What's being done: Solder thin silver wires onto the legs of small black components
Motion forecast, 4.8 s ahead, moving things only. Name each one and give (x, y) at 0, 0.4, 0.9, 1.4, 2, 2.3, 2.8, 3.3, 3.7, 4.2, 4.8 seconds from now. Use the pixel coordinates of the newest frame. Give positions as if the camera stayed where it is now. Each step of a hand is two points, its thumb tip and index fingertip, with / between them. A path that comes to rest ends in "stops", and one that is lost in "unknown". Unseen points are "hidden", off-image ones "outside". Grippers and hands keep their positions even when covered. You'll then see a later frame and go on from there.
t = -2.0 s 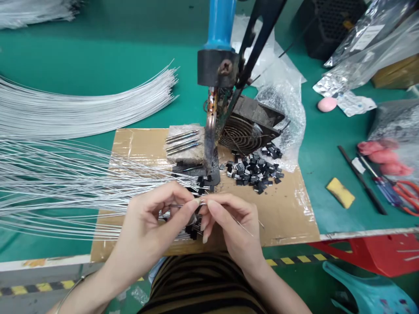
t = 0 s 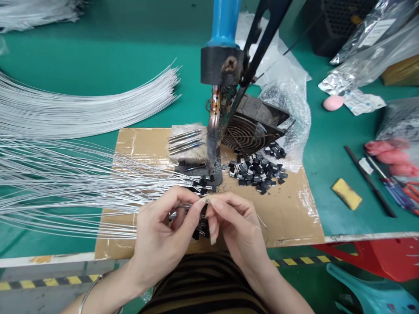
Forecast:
thin solder wire: (246, 221) (246, 220) (245, 222) (246, 221) (248, 218) (248, 221) (273, 224) (273, 223) (265, 212) (253, 214) (236, 194)
few thin silver wires: (183, 206) (182, 205) (182, 205) (183, 206) (184, 206) (185, 206) (182, 203) (183, 202) (185, 199) (188, 199) (188, 194)
small black component: hidden hidden hidden hidden hidden hidden (241, 183) (244, 188) (227, 192) (211, 192) (211, 187)
left hand: (199, 202)/(199, 211) (199, 200)/(200, 210) (198, 201)/(200, 209) (198, 202)/(200, 208) (199, 203)/(200, 208) (200, 203)/(201, 207) (199, 199)/(201, 201) (198, 198)/(200, 202) (201, 198)/(203, 204) (204, 200)/(204, 207) (203, 193)/(206, 198)
right hand: (214, 201)/(208, 205) (216, 199)/(207, 202) (210, 204)/(207, 203) (212, 205)/(210, 207) (214, 201)/(210, 206) (214, 201)/(210, 203) (246, 186)/(244, 183) (248, 190)/(246, 187) (230, 189)/(227, 188) (216, 193)/(212, 192) (241, 193)/(228, 170)

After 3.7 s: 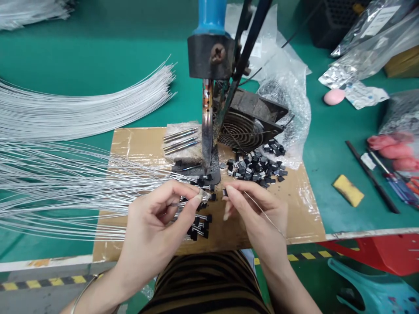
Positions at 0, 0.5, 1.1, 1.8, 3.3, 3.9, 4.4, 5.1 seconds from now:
thin solder wire: (263, 212) (251, 215) (233, 194) (239, 215) (240, 213) (240, 214) (240, 215) (238, 218)
few thin silver wires: (181, 201) (184, 200) (184, 196) (180, 184) stops
small black component: (225, 192) (207, 192) (207, 187) (208, 177) stops
left hand: (197, 198)/(199, 204) (200, 201)/(200, 208) (200, 193)/(203, 198) (199, 180)/(199, 185) (198, 177)/(198, 181) stops
right hand: (227, 189)/(224, 188) (212, 193)/(209, 193) (238, 193)/(224, 170) (221, 195)/(225, 202) (218, 192)/(222, 198) stops

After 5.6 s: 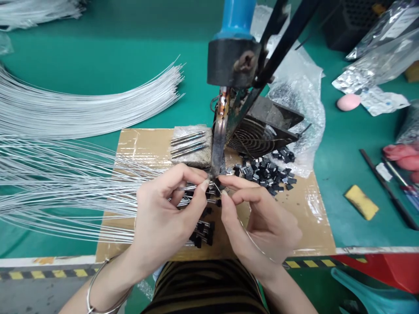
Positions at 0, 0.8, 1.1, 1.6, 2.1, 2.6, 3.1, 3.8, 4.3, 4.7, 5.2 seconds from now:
thin solder wire: (246, 232) (245, 232) (244, 233) (245, 233) (256, 221) (314, 198) (315, 198) (308, 198) (311, 202) (311, 208) (254, 237)
few thin silver wires: (189, 188) (189, 188) (189, 189) (189, 189) (178, 193) hidden hidden hidden hidden hidden hidden
small black component: (217, 182) (217, 183) (217, 183) (216, 184) (206, 188) hidden hidden hidden hidden hidden hidden
few thin silver wires: hidden hidden hidden hidden hidden hidden hidden (115, 107) (102, 102) (71, 115) (130, 221)
left hand: (207, 185)/(209, 190) (208, 186)/(210, 191) (207, 186)/(209, 190) (207, 187)/(209, 192) (191, 192)/(193, 198) (144, 133)/(142, 128) (123, 92)/(127, 101) (134, 103)/(133, 105) (120, 94)/(121, 96) (96, 104)/(94, 108) (148, 217)/(144, 229)
right hand: (223, 201)/(227, 206) (222, 200)/(225, 204) (223, 199)/(225, 204) (221, 200)/(224, 202) (256, 188)/(259, 187) (358, 199)/(299, 184) (338, 192)/(298, 187) (319, 190)/(291, 190) (314, 190)/(288, 190) (322, 195)/(290, 198) (215, 219)/(219, 233)

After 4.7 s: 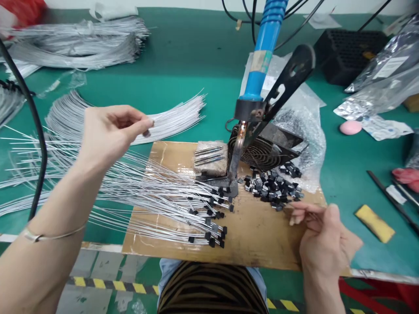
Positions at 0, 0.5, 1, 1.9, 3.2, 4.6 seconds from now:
thin solder wire: (318, 218) (264, 233) (261, 232) (257, 239) (260, 224) (263, 221)
few thin silver wires: (136, 129) (166, 209) (174, 207) (193, 214) (203, 203) (207, 203)
left hand: (152, 123)/(150, 125) (178, 208)/(173, 218) (188, 206)/(183, 215) (209, 217)/(215, 214) (219, 200)/(217, 206) (220, 202)/(219, 210)
right hand: (327, 206)/(298, 208) (231, 216)/(233, 229) (235, 213)/(230, 224) (222, 222)/(226, 234) (230, 202)/(224, 198) (234, 202)/(228, 204)

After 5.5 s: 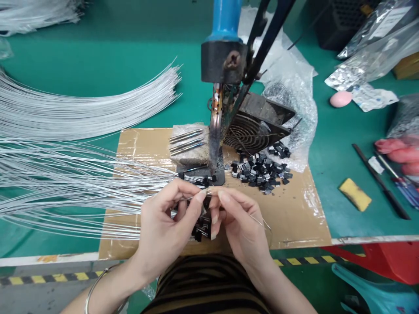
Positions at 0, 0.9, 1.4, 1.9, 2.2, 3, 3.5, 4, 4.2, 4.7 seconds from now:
thin solder wire: (251, 216) (250, 214) (251, 215) (256, 216) (305, 236) (297, 225) (264, 214) (254, 212) (254, 211) (243, 193)
few thin silver wires: (185, 199) (185, 202) (185, 202) (187, 200) (182, 199) (184, 195) (185, 192) (190, 194) (189, 193) (191, 189)
small black component: hidden hidden hidden hidden (268, 190) (260, 188) (226, 189) (214, 187) (213, 187) (216, 183)
left hand: (200, 193)/(202, 200) (202, 199)/(202, 206) (201, 199)/(202, 204) (202, 196)/(203, 200) (198, 194)/(200, 195) (201, 192)/(203, 194) (201, 189)/(203, 191) (208, 193)/(212, 196) (208, 193)/(213, 197) (208, 188)/(209, 194)
right hand: (219, 194)/(211, 194) (215, 197)/(211, 202) (216, 197)/(212, 201) (234, 196)/(219, 195) (272, 193)/(275, 190) (264, 189)/(265, 187) (229, 186)/(225, 184) (218, 188)/(214, 187) (218, 188)/(213, 187) (244, 192)/(231, 165)

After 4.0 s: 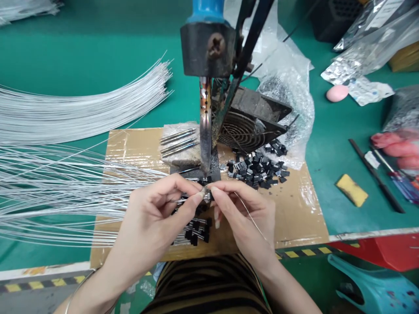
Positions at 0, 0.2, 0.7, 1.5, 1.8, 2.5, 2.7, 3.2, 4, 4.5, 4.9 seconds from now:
thin solder wire: (251, 216) (250, 216) (239, 195) (245, 219) (246, 215) (246, 215) (245, 216) (245, 218) (246, 220) (245, 221) (245, 223)
few thin silver wires: (182, 199) (182, 199) (184, 193) (180, 186) (180, 183) (179, 182) (178, 183) (179, 183) stops
small black component: (208, 191) (207, 191) (211, 186) (208, 179) stops
left hand: (202, 197)/(206, 201) (202, 197)/(206, 202) (202, 191)/(202, 198) (198, 182)/(198, 187) (200, 178)/(199, 183) (198, 179)/(198, 184) (197, 179)/(198, 183) (199, 180)/(199, 184) stops
right hand: (213, 191)/(208, 190) (212, 192)/(207, 190) (240, 194)/(226, 166) (223, 193)/(228, 205) (222, 193)/(228, 205) (221, 192)/(227, 203) (220, 193)/(226, 204) (220, 193)/(225, 203) (220, 194)/(224, 205) stops

